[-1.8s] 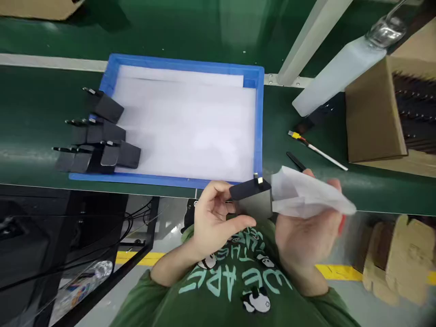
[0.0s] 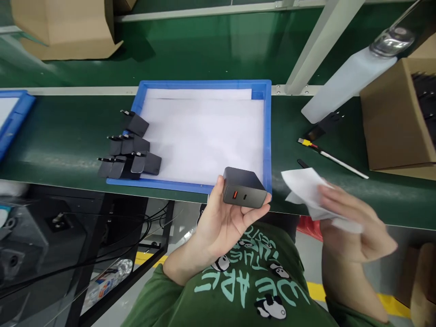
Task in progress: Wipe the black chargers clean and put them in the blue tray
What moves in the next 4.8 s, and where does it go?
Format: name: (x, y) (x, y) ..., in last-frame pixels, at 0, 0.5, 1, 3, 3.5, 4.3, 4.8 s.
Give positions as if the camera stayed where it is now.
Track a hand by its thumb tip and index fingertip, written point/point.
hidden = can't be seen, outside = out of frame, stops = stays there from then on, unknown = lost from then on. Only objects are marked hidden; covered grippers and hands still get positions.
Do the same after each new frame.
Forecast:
black charger: (244, 188) (264, 213) (263, 205) hidden hidden (308, 198) (405, 216)
black charger: (146, 163) (146, 163) (146, 163) (146, 163) (139, 166) (293, 186) (379, 205)
white wiping cloth: (312, 193) (308, 191) (288, 174) (289, 170) stops
left hand: (223, 175)/(250, 178) (262, 230)/(261, 191) (258, 221)/(254, 179) (148, 169)/(115, 169) (152, 167)/(125, 163) (299, 205)/(298, 183) (359, 240)/(400, 205)
right hand: (332, 216)/(326, 198) (322, 198)/(308, 191) (294, 192)/(286, 176) unknown

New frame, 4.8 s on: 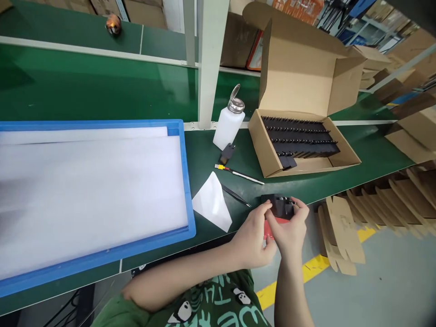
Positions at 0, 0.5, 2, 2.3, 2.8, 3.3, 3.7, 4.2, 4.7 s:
black charger: (285, 207) (284, 204) (228, 245) (226, 244) (221, 249) (221, 254) (225, 254) (224, 253) (220, 251)
black charger: (270, 205) (272, 205) (201, 253) (200, 252) (194, 256) (194, 262) (196, 265) (195, 265) (191, 262)
left hand: (267, 239)/(275, 204) (193, 256)/(206, 233) (212, 290)/(190, 231) (213, 286)/(193, 232) (205, 289)/(187, 236) (208, 297)/(188, 244) (210, 302)/(191, 247) (210, 301)/(189, 247) (205, 298)/(184, 245)
right hand: (266, 207)/(289, 197) (269, 203)/(279, 194) (229, 223)/(208, 214) (230, 225)/(210, 216) (232, 225)/(209, 215) (227, 230)/(208, 223) (229, 228)/(206, 222) (228, 227)/(203, 221) (225, 226)/(202, 220)

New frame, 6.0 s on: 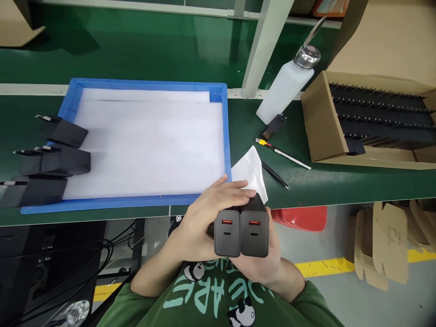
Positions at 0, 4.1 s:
black charger: (254, 231) (219, 222)
black charger: (228, 233) (196, 228)
black tweezers: (275, 175) (266, 268)
left hand: (254, 252)/(252, 201) (223, 247)/(212, 199)
right hand: (266, 205)/(237, 205) (263, 253)/(240, 233)

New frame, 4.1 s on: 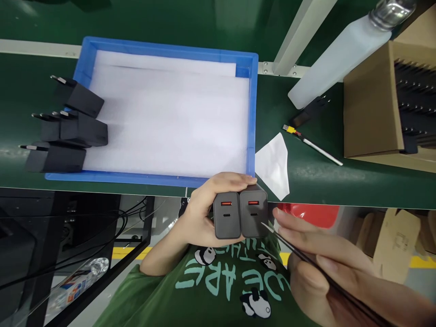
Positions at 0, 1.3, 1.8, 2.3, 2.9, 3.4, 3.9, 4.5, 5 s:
black charger: (253, 213) (252, 216) (251, 206) (246, 207) (261, 208) (268, 214) (265, 224) (268, 207) (273, 209)
black charger: (227, 215) (225, 222) (226, 209) (224, 209) (238, 211) (240, 216) (235, 225) (240, 207) (247, 217)
black tweezers: (324, 275) hidden (355, 279) (401, 270) (305, 179) (289, 168) stops
left hand: (253, 238)/(251, 187) (253, 249)/(249, 190) (248, 233)/(245, 183) (243, 220)/(245, 183) (256, 223)/(261, 183) (267, 246)/(266, 186) (264, 255)/(263, 199) (267, 245)/(256, 172) (271, 240)/(272, 182)

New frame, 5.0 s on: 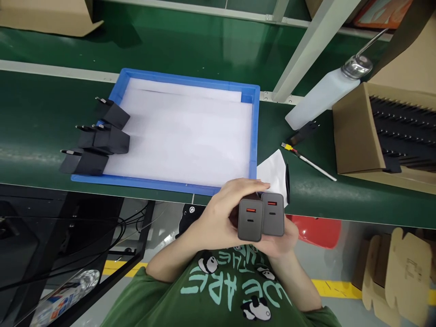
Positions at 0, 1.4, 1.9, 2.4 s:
black charger: (272, 213) hidden (262, 209) (265, 224)
black charger: (250, 219) (237, 215) (243, 218) (247, 224)
white wiping cloth: (272, 174) (258, 210) (254, 238) (275, 217)
left hand: (270, 241)/(271, 188) (261, 225)/(260, 195) (259, 231)/(260, 197) (266, 239)/(259, 200)
right hand: (276, 208)/(246, 206) (257, 243)/(245, 225) (273, 267)/(260, 252) (254, 261)/(256, 233)

